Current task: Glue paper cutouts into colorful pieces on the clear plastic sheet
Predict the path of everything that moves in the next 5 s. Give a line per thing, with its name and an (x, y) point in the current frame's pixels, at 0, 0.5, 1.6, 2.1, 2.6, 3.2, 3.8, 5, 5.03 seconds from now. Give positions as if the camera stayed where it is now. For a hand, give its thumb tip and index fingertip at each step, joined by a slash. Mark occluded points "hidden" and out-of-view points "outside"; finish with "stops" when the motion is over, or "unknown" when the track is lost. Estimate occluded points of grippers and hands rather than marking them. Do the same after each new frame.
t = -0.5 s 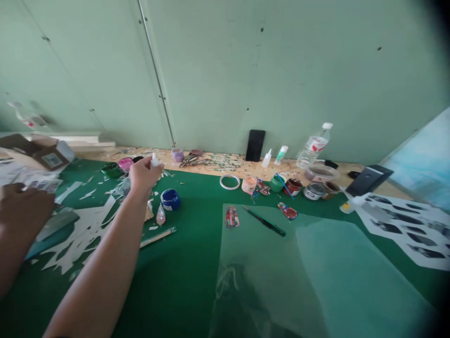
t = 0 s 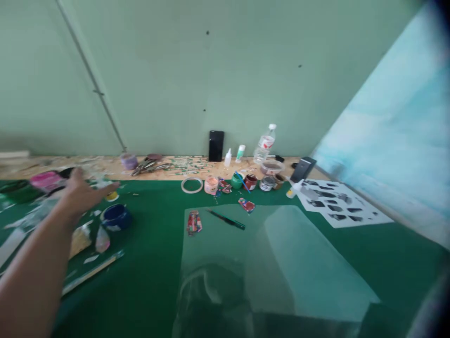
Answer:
white glue bottle with bright yellow label: (294, 190) (294, 190) (198, 211) (205, 252) (213, 240) (214, 241) (215, 241) (213, 237) (213, 237)
green and black utility knife: (228, 220) (228, 220) (217, 214) (228, 207) (219, 217) (218, 221) stops

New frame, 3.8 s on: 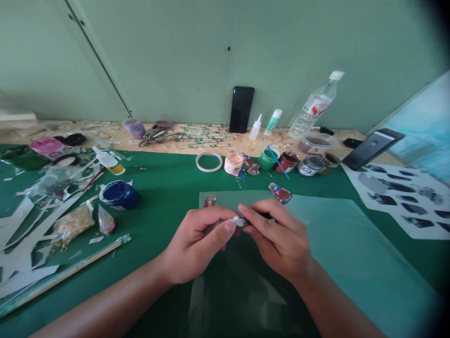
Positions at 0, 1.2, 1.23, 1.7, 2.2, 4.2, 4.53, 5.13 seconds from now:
white glue bottle with bright yellow label: (231, 226) (229, 222) (230, 222) (221, 220) (229, 230) (224, 233) stops
green and black utility knife: (245, 223) (241, 223) (241, 223) (251, 208) (250, 229) hidden hidden outside
left hand: (236, 223)/(245, 230) (231, 229)/(243, 238) (231, 229)/(242, 239) (226, 230)/(236, 234) (234, 241)/(238, 245) (247, 274)/(251, 281) (246, 272)/(251, 280) (244, 268)/(250, 276)
right hand: (249, 225)/(239, 206) (242, 226)/(229, 212) (242, 225)/(229, 212) (255, 214)/(246, 199) (244, 237)/(236, 226) unknown

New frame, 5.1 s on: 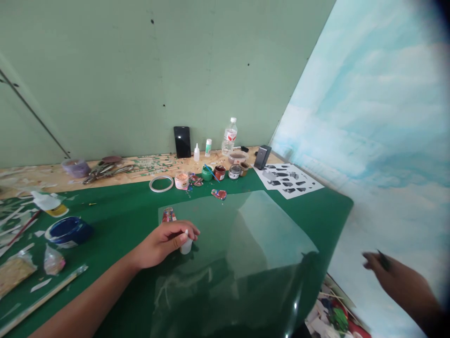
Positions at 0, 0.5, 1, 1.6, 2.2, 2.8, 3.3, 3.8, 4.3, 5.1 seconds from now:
white glue bottle with bright yellow label: (186, 243) (184, 244) (178, 241) (177, 233) (189, 209) (203, 189) (199, 195) (198, 196) (198, 195) (200, 193)
green and black utility knife: (383, 260) (279, 197) stops
colorful paper cutout with white back: (219, 194) (219, 194) (222, 195) (192, 214) (172, 209) (194, 214) (191, 216) stops
left hand: (187, 235)/(194, 241) (186, 236)/(193, 241) (185, 233)/(192, 241) (178, 219)/(185, 225) (168, 203)/(177, 204) (200, 250)/(200, 231) (196, 243)/(198, 233) stops
right hand: (344, 242)/(354, 255) (237, 192)/(241, 186) (221, 199)/(227, 196) (200, 219)/(199, 214) (181, 222)/(180, 203) (204, 185)/(202, 189) (195, 193)/(199, 197) (194, 193)/(199, 198) (195, 192)/(199, 197) (198, 195)/(197, 189)

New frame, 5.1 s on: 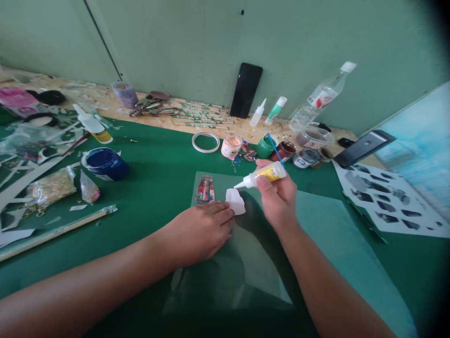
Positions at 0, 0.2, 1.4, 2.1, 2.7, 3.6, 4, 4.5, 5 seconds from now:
white glue bottle with bright yellow label: (263, 176) (265, 175) (246, 165) (234, 158) (233, 160) (233, 160) (234, 160) stops
colorful paper cutout with white back: (235, 201) (235, 201) (226, 189) stops
left hand: (231, 235)/(235, 224) (232, 234)/(236, 223) (226, 240)/(224, 214) stops
right hand: (259, 178)/(258, 168) (260, 177)/(260, 167) (252, 141)/(257, 151) (230, 153)/(231, 147) stops

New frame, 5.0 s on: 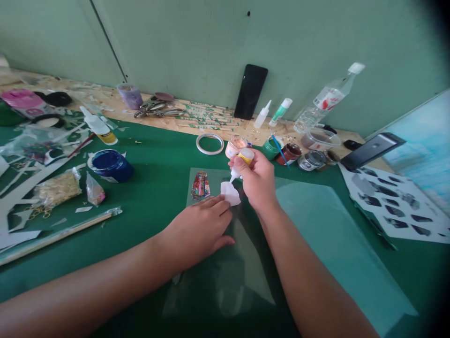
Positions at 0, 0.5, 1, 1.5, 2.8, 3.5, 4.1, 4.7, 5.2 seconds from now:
white glue bottle with bright yellow label: (242, 163) (242, 164) (240, 165) (240, 166) (240, 170) (237, 174) (237, 175) (234, 177) (232, 178)
right hand: (236, 157)/(237, 152) (236, 157)/(237, 153) (232, 160)/(234, 157) (231, 163)/(232, 162) (230, 168)/(232, 166) (228, 172)/(230, 169) (227, 176)/(229, 174) (224, 178)/(227, 177) (221, 178)/(224, 177)

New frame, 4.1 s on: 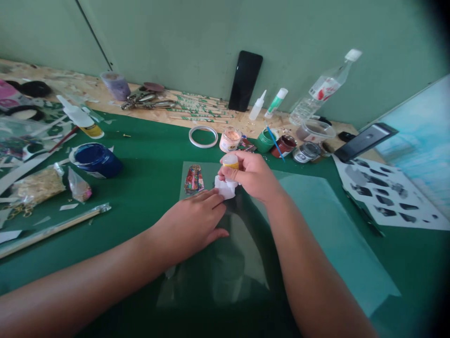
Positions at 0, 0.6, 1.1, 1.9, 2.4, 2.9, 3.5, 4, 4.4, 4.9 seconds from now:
white glue bottle with bright yellow label: (230, 167) (227, 169) (225, 170) (222, 170) (222, 171) (220, 170) (218, 170) (220, 169) (221, 167) (223, 166)
left hand: (225, 232)/(223, 212) (224, 230)/(221, 213) (220, 230)/(219, 216) (212, 228)/(210, 203) (212, 228)/(211, 204) (213, 228)/(212, 202) stops
right hand: (220, 169)/(222, 166) (217, 171)/(220, 169) (213, 171)/(217, 169) (210, 171)/(214, 168) (210, 171)/(214, 167) (207, 171)/(211, 167) (206, 169)/(209, 166) (207, 167)/(211, 164) (209, 165)/(213, 161) (212, 161)/(218, 158)

